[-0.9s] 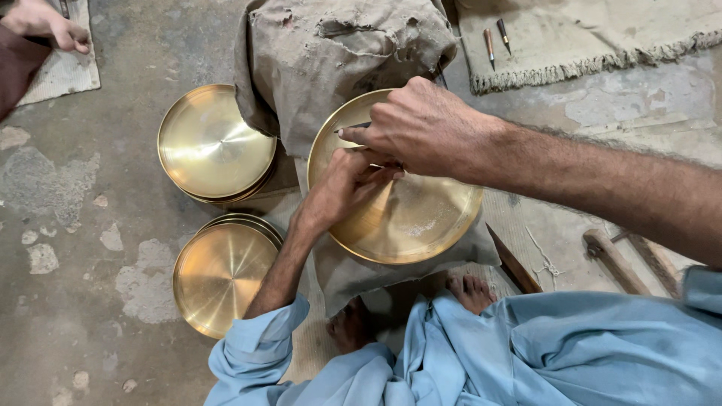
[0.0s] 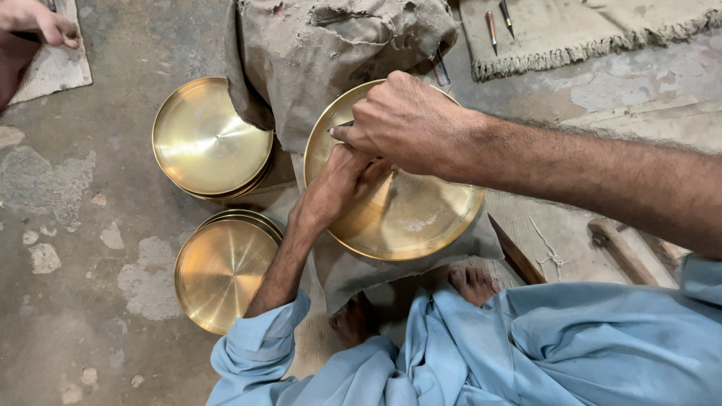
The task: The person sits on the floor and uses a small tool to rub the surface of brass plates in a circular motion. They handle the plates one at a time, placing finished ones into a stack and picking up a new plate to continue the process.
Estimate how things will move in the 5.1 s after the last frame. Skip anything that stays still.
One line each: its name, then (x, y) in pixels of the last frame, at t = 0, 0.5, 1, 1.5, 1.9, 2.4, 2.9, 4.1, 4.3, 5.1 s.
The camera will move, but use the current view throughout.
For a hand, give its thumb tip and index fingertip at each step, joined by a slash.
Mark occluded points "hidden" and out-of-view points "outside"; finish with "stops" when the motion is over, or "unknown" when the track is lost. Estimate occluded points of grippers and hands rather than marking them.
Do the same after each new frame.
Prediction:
large brass plate: (395, 171) (395, 171) (400, 172) (404, 172) (406, 170) (411, 167) stops
metal divider compass tool: (352, 126) (352, 127) (393, 157) (402, 153) (398, 158) (401, 142) (409, 156) stops
left hand: (391, 166)/(390, 155) (396, 166)/(395, 160) (307, 142)/(312, 139) (325, 189)/(324, 190) (317, 148)/(318, 158) (343, 207)/(340, 218) (328, 156)/(322, 166) (322, 146)/(322, 152) (328, 143)/(322, 157) (328, 141)/(327, 153)
right hand: (380, 146)/(339, 129) (381, 146)/(341, 126) (394, 137)/(359, 140) (416, 174)/(386, 107) (387, 132)/(359, 142) (426, 172)/(400, 99) (419, 155)/(377, 115) (416, 135)/(368, 125) (418, 149)/(363, 121) (406, 138)/(369, 128)

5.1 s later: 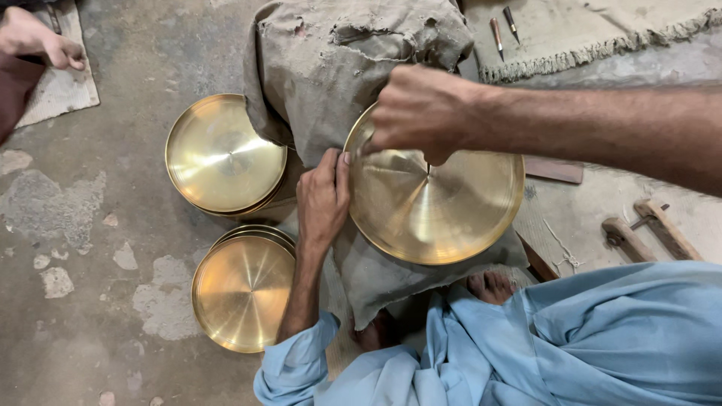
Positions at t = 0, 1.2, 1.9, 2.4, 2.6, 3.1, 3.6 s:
metal divider compass tool: (426, 166) (423, 144) (433, 160) (434, 159) (434, 160) (443, 138) (487, 89)
left hand: (345, 155)/(343, 166) (351, 206)/(349, 220) (353, 191)/(350, 201) (346, 152)/(343, 162) (356, 135)/(349, 143) (354, 196)/(350, 208) (339, 148)/(338, 167)
right hand: (423, 148)/(384, 139) (447, 178)/(433, 104) (450, 176)/(413, 105) (435, 135)/(380, 126) (437, 139)/(380, 132) (457, 165)/(485, 109) (468, 124)/(479, 2)

